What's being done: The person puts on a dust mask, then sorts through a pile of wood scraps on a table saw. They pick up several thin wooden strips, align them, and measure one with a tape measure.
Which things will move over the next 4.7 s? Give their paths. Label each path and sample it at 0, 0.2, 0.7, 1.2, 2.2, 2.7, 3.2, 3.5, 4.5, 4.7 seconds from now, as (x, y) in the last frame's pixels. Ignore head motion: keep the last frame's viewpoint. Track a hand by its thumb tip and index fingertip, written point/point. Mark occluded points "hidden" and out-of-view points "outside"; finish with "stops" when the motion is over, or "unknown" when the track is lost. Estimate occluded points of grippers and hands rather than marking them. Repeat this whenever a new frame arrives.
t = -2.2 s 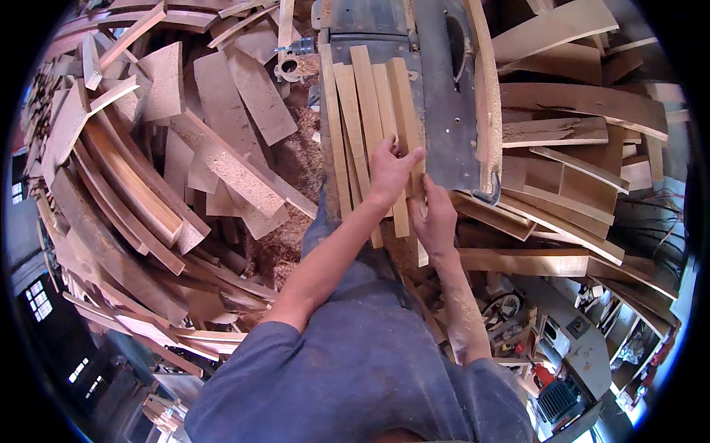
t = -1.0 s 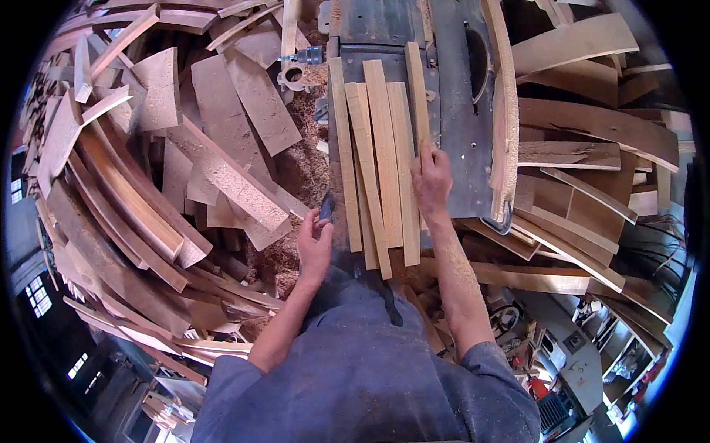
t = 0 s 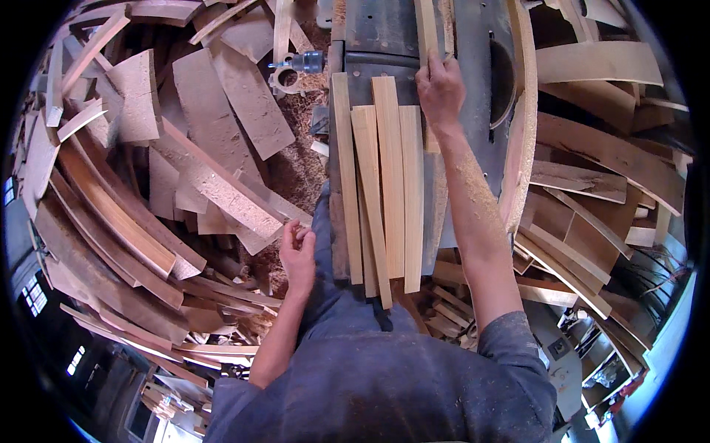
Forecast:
pale wooden strip: (429, 61) (429, 44) (423, 5) (388, 68) (506, 324) (492, 316) (505, 329) (499, 322) (459, 303) (464, 312)
left hand: (310, 233)/(300, 220) (309, 228)/(299, 215) (300, 218)/(290, 207) (312, 173)/(304, 152) (507, 318)/(526, 310) (523, 303)/(513, 307) (529, 323)/(514, 323) (523, 319)/(511, 313) (465, 303)/(448, 307) (470, 311)/(457, 314)
right hand: (427, 66)/(429, 59) (425, 46)/(426, 35) outside (391, 93)/(398, 74) (441, 327)/(443, 316) (441, 352)/(444, 349) (447, 373)/(448, 371) (474, 372)/(475, 368) (486, 357)/(493, 354) (486, 355)/(494, 356)

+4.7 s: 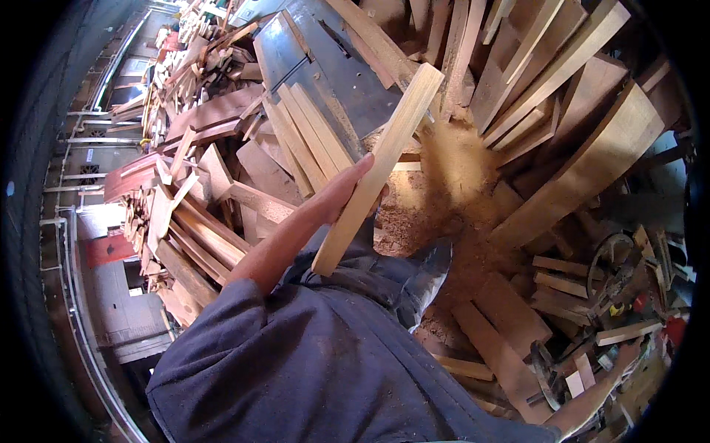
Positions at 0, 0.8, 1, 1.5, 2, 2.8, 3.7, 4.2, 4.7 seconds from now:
pale wooden strip: (378, 166) (364, 106) (333, 102) (254, 100) (262, 105) (262, 109) (262, 42) outside outside
blue tape measure: hidden (410, 205) (326, 168) (332, 182) outside hidden (582, 39) (583, 125) (603, 150)
left hand: (367, 154)/(387, 180) (363, 148)/(389, 130) (338, 161)/(356, 126) (267, 157)/(277, 131) (240, 116)/(284, 137) (233, 120)/(286, 152) (235, 21)/(278, 32) outside outside
right hand: (630, 336)/(642, 332) (409, 227)/(471, 196) (312, 196)/(359, 143) (404, 196)/(397, 149) outside unknown

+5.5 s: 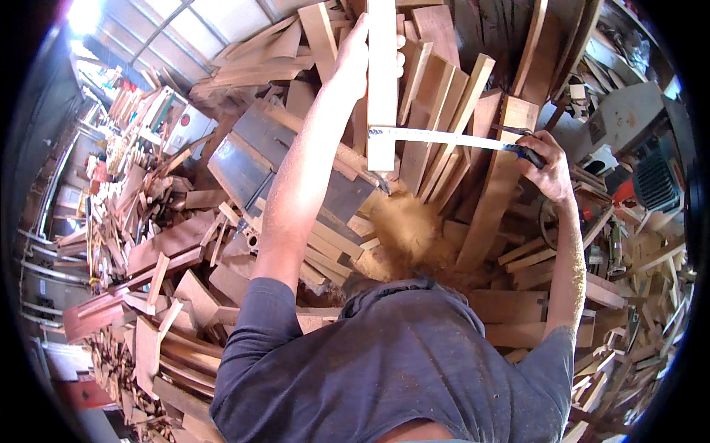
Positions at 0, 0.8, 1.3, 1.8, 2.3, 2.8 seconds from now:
pale wooden strip: (382, 64) (419, 85) (326, 195) (355, 234) (294, 317) (295, 310)
blue tape measure: (529, 155) (551, 215) (596, 249) hidden hidden hidden
pale wooden strip: (332, 237) (332, 237) (332, 237) (332, 237) (332, 237) (318, 219)
left hand: (362, 16)/(393, 28) (418, 59)/(438, 74) (320, 177)/(330, 177) (359, 230)/(359, 228) (287, 306)/(290, 309) (289, 302)/(292, 306)
right hand: (527, 163)/(523, 142) (561, 212)/(561, 191) (600, 249)/(603, 246) (438, 238)/(437, 230) (358, 254)/(349, 237) (333, 235)/(336, 231)

